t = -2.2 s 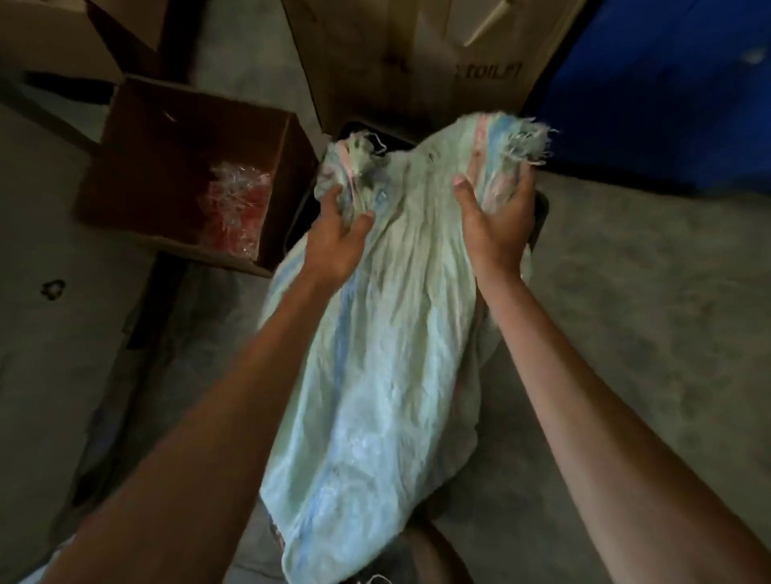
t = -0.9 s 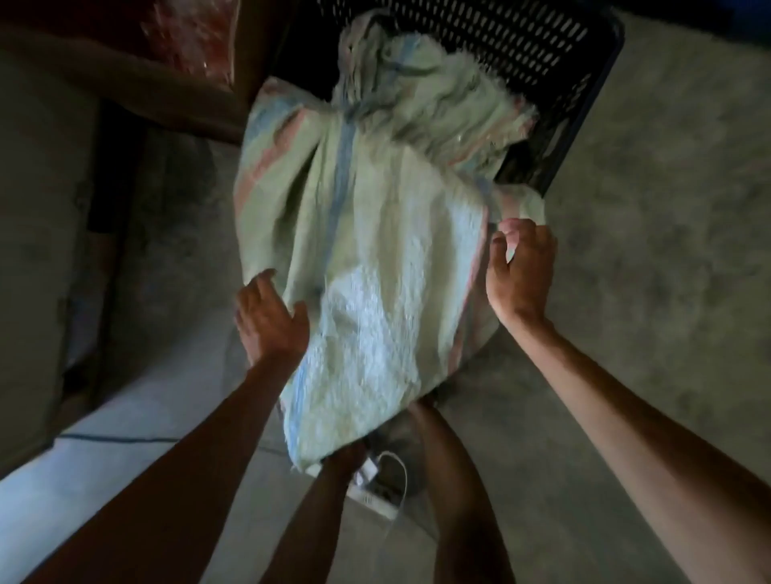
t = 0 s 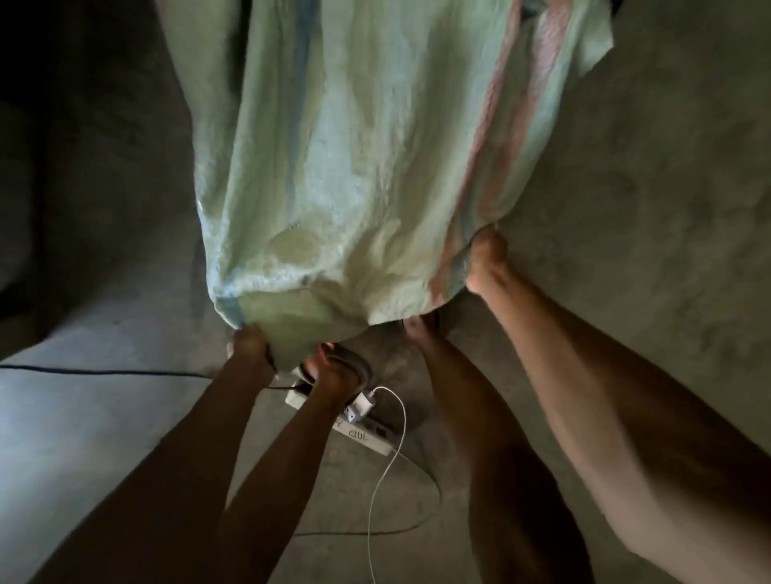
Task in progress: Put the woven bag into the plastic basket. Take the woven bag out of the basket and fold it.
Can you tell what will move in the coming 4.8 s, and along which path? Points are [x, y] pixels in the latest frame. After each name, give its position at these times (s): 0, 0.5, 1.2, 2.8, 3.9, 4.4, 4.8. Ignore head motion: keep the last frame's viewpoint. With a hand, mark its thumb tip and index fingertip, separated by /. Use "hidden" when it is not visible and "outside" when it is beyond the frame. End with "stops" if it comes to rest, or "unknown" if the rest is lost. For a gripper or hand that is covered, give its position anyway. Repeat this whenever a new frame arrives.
pale green striped woven bag: [367, 169] outside hidden hidden hidden hidden hidden

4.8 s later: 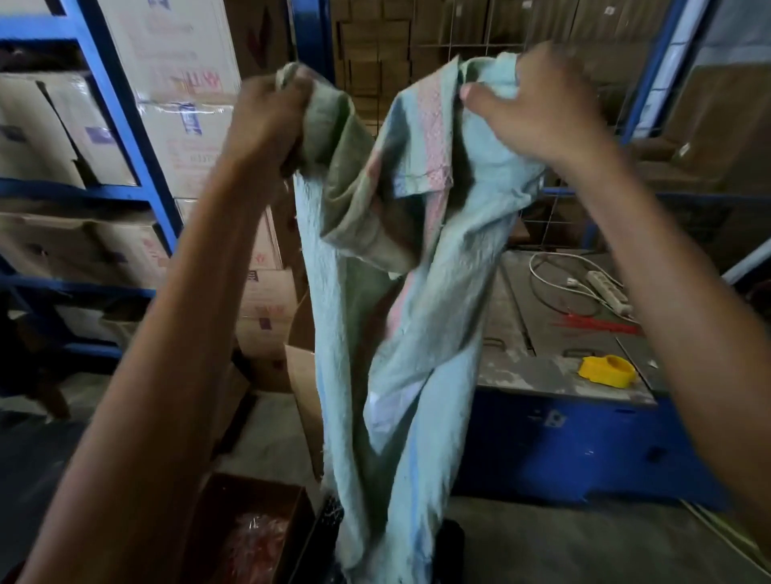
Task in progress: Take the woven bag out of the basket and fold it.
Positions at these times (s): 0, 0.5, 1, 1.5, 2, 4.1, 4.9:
pale green striped woven bag: [398, 289] [399, 423] [427, 386] [424, 355] [360, 305] [341, 384] [336, 385]
left hand: [304, 71]/[319, 103] [417, 332]/[397, 251] [451, 250]/[424, 218] [415, 425]/[368, 325] [378, 323]/[385, 323] unknown
right hand: [461, 83]/[491, 112] [428, 235]/[427, 244] [417, 396]/[460, 315] [431, 290]/[450, 287] [444, 393]/[453, 306] [391, 474]/[406, 397] [377, 425]/[405, 362]

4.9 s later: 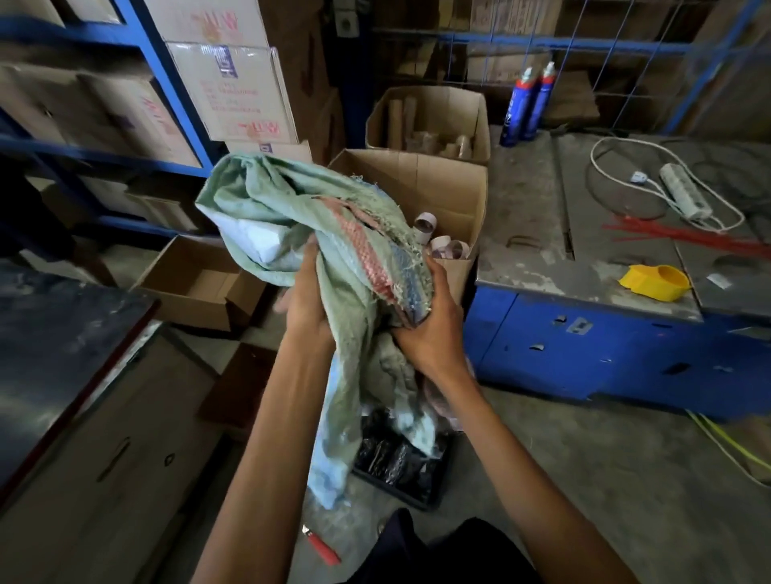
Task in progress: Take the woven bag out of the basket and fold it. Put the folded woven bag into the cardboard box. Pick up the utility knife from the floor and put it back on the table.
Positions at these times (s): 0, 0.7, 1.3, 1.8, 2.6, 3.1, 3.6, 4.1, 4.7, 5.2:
pale green striped woven bag: [337, 271] [309, 327] [213, 391] [247, 376] [275, 403] [269, 403] stops
red utility knife: [320, 545] [320, 545] [320, 545] [320, 545] [320, 545] [320, 545] [320, 545] [320, 545] [313, 534] [253, 544]
left hand: [325, 233]/[352, 245] [243, 313]/[247, 313] [212, 380]/[214, 375] [244, 364]/[237, 361] [273, 397]/[271, 386] [243, 446]/[236, 438] outside outside outside outside
right hand: [380, 317]/[418, 251] [324, 302]/[336, 253] [223, 406]/[257, 361] [260, 375]/[282, 358] [281, 409]/[290, 395] [270, 457]/[274, 432] [313, 571]/[316, 544] [306, 568]/[306, 543] [319, 543]/[318, 533] [262, 553]/[262, 540]

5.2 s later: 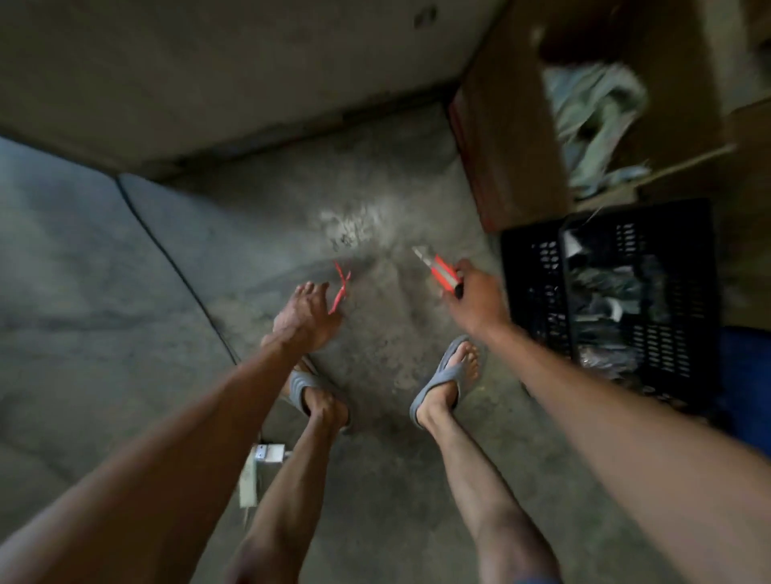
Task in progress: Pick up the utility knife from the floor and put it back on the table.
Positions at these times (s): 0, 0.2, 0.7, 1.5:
red utility knife: [441, 272] [415, 242] hidden hidden
left hand: [337, 309]/[323, 281] [274, 310]/[247, 237] unknown
right hand: [443, 294]/[449, 279] [411, 288]/[419, 235] unknown

